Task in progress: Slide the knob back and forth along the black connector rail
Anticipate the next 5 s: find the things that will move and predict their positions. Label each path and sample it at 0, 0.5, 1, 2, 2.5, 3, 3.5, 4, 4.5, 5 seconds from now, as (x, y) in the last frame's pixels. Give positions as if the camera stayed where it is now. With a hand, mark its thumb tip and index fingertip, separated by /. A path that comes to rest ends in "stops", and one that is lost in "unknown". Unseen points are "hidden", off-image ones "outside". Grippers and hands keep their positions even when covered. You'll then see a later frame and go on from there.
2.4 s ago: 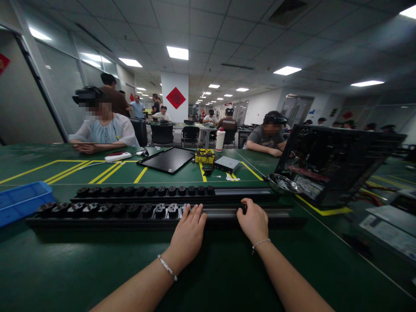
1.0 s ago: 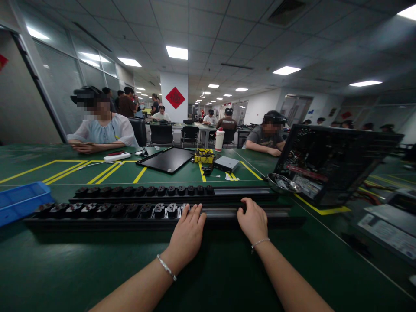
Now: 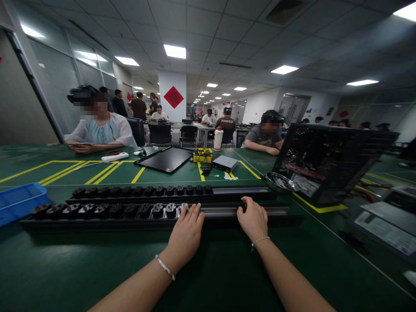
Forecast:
right hand: (243, 208)/(242, 201) (243, 208)/(243, 201) (243, 207)/(244, 201) (243, 206)/(243, 200) (244, 206)/(244, 200) (245, 206)/(245, 200) (245, 206)/(246, 199) (245, 206)/(246, 199) (245, 206)/(247, 202) (244, 206)/(250, 203)

